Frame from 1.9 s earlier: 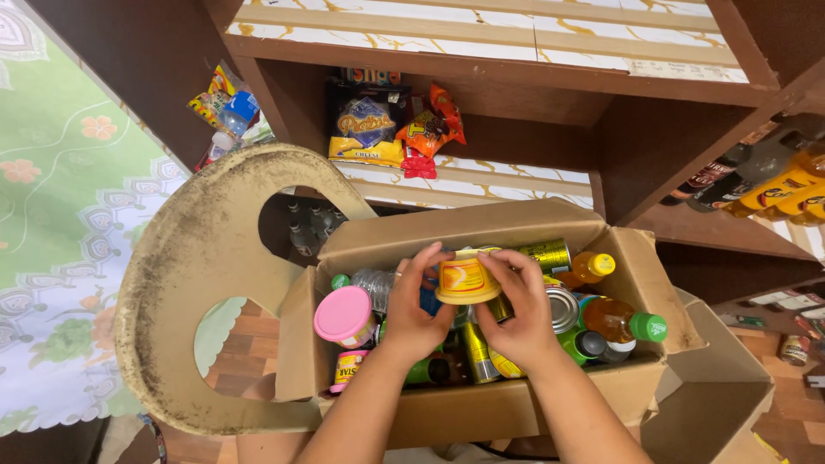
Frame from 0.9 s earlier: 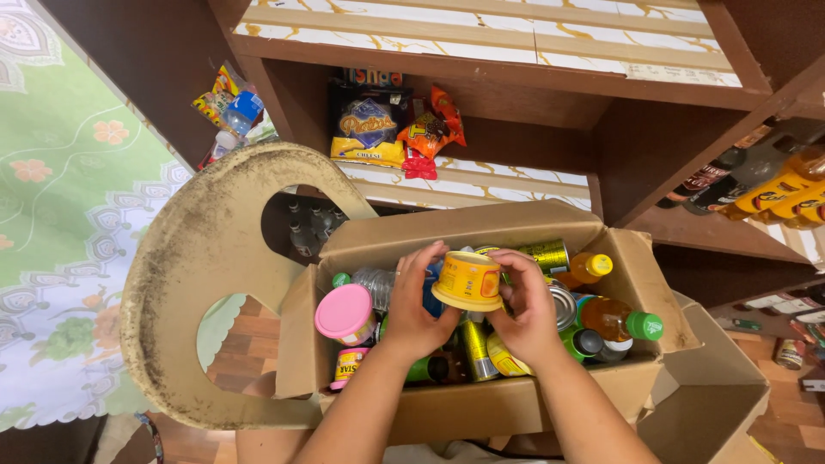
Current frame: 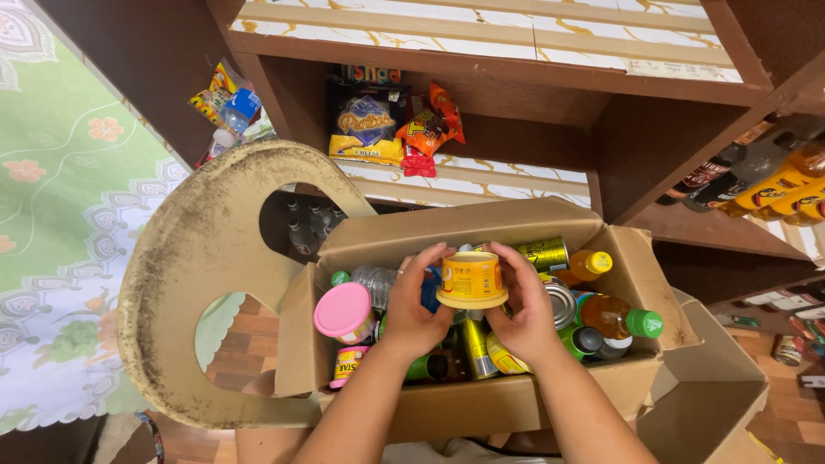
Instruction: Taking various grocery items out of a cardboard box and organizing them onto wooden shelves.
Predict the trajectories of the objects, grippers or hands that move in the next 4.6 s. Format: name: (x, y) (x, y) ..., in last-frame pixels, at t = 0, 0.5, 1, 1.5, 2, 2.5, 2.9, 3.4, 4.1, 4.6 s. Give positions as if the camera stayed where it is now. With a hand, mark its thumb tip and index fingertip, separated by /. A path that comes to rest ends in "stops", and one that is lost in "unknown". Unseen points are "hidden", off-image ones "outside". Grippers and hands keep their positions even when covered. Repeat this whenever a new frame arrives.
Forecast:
yellow Star margarine tub: (472, 280) (474, 271) (457, 273) (468, 273) (492, 266) (487, 270) (497, 255) (580, 237) (646, 185) outside
left hand: (449, 297)/(444, 247) (462, 296)/(449, 250) (444, 282)/(428, 243) (425, 272)/(451, 280) (470, 308)/(459, 266) (474, 303)/(455, 245) (480, 288)/(465, 231) (549, 277)/(542, 201) (613, 223)/(633, 142) (675, 18)/outside
right hand: (483, 305)/(492, 247) (484, 297)/(504, 248) (463, 312)/(496, 245) (469, 305)/(500, 243) (528, 276)/(520, 235) (536, 276)/(508, 239) (547, 263)/(528, 234) (646, 259)/(636, 219) (654, 220)/(687, 168) (694, 10)/outside

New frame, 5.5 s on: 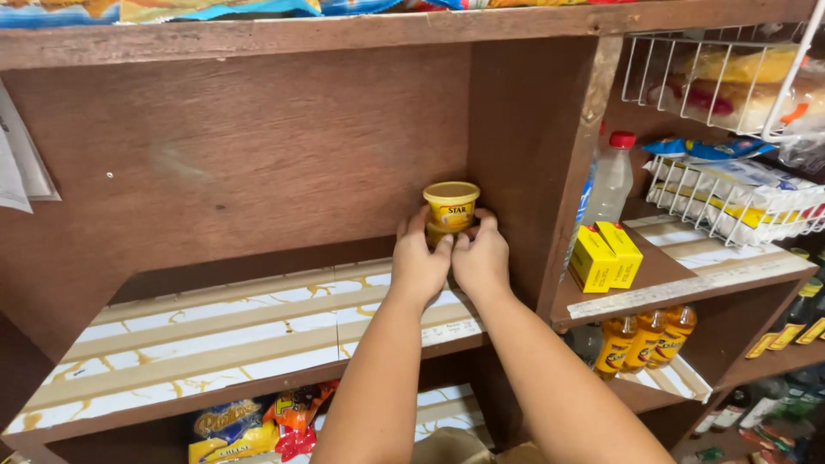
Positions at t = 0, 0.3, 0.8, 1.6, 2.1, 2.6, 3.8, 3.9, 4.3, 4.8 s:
left hand: (447, 238)/(428, 206) (443, 238)/(428, 205) (435, 244)/(427, 206) (432, 248)/(427, 212) (434, 265)/(431, 247) (444, 307)/(440, 302) outside outside outside outside
right hand: (463, 236)/(478, 211) (464, 243)/(477, 214) (466, 249)/(471, 211) (464, 250)/(467, 210) (464, 256)/(463, 248) (446, 300)/(447, 275) outside outside outside outside

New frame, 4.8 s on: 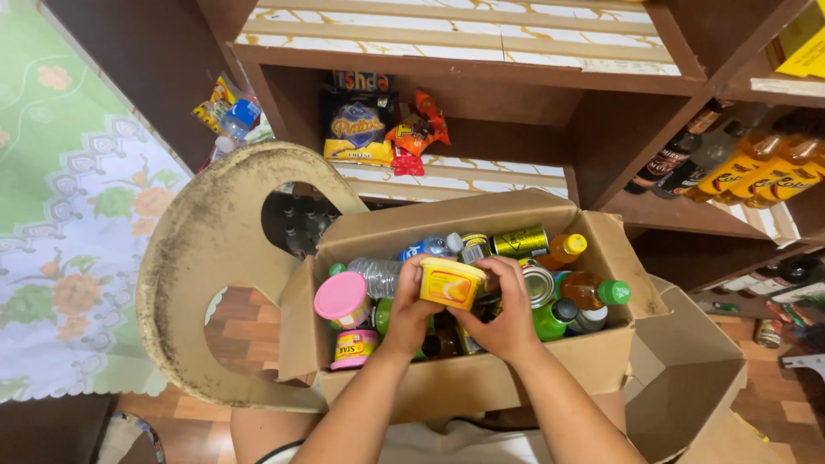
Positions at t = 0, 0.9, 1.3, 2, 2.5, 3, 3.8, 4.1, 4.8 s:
left hand: (442, 305)/(437, 260) (443, 299)/(426, 254) (446, 299)/(425, 254) (449, 299)/(426, 253) (451, 299)/(426, 248) (456, 298)/(429, 257) (455, 296)/(429, 248) stops
right hand: (454, 304)/(478, 262) (457, 302)/(470, 259) (460, 297)/(476, 249) (463, 295)/(488, 242) (468, 292)/(489, 248) (465, 292)/(488, 243) (466, 293)/(484, 243) (466, 292)/(485, 244) (468, 298)/(488, 245)

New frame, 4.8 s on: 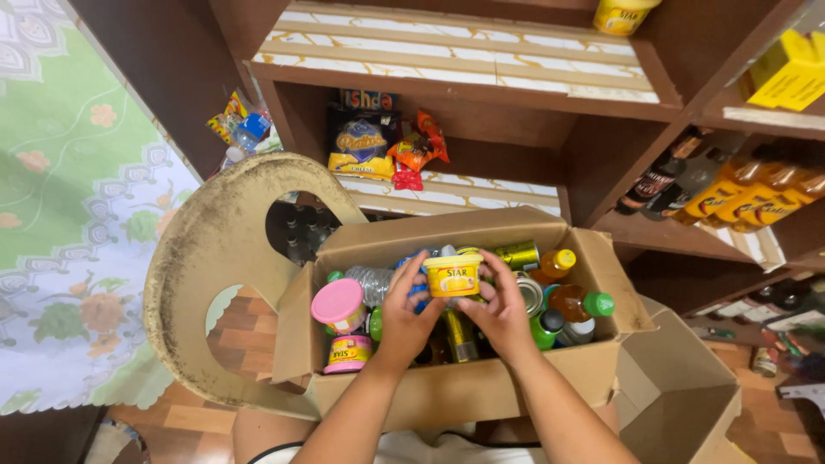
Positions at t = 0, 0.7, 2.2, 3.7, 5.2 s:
yellow Star margarine tub: (452, 276) (598, 149) outside outside hidden
left hand: (446, 299)/(428, 255) (577, 186)/(561, 119) outside (614, 63)/outside (441, 300)/(444, 275)
right hand: (463, 303)/(483, 253) (594, 196)/(637, 126) (655, 47)/(656, 43) (645, 52)/(654, 50) (505, 309)/(506, 269)

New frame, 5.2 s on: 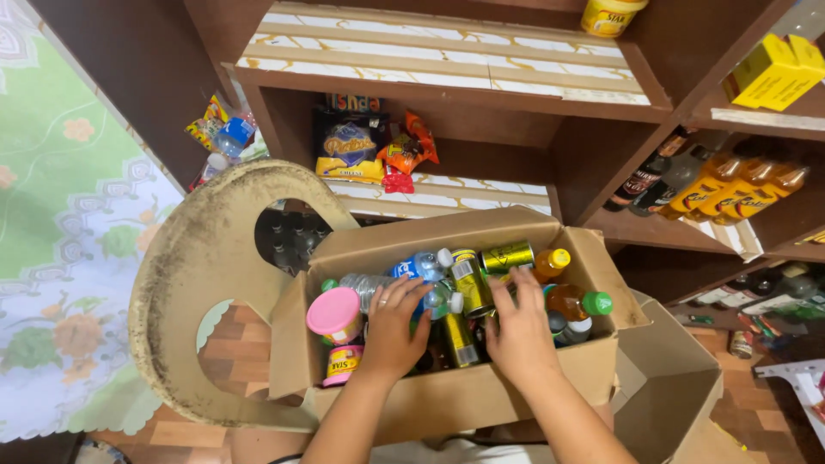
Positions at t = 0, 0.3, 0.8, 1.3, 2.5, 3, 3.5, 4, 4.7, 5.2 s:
pink Star margarine tub: (335, 316) (335, 316) (335, 316) (337, 319) (426, 308) (423, 311) (427, 313) (430, 316) (438, 308) (439, 295)
left hand: (427, 312)/(429, 287) (425, 318)/(427, 291) (420, 322)/(424, 295) (347, 342)/(325, 311) (424, 333)/(417, 294) (420, 341)/(411, 290) (430, 337)/(417, 296) (430, 341)/(420, 296) (438, 332)/(417, 285) (436, 322)/(416, 275)
right hand: (491, 318)/(489, 279) (503, 322)/(491, 269) (471, 330)/(471, 277) (488, 334)/(468, 281) (430, 333)/(447, 282) (435, 334)/(448, 287) (442, 334)/(456, 282) (441, 338)/(450, 288) (446, 328)/(461, 276) (459, 317)/(467, 269)

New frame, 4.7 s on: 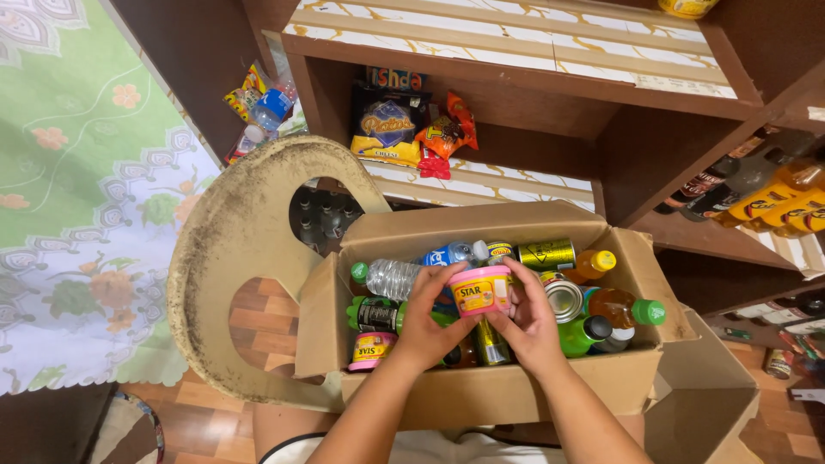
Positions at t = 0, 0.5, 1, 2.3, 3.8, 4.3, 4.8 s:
pink Star margarine tub: (481, 291) (481, 277) (544, 239) (727, 0) outside (729, 3) (729, 3)
left hand: (479, 316)/(462, 265) (478, 304)/(461, 255) (535, 270)/(536, 210) (737, 17)/outside (742, 16)/outside (726, 26)/outside (675, 145)/(730, 68)
right hand: (488, 312)/(507, 260) (502, 302)/(513, 254) (576, 265)/(582, 219) (724, 91)/(738, 62) (704, 97)/(728, 66) (712, 102)/(734, 66) (710, 131)/(734, 80)

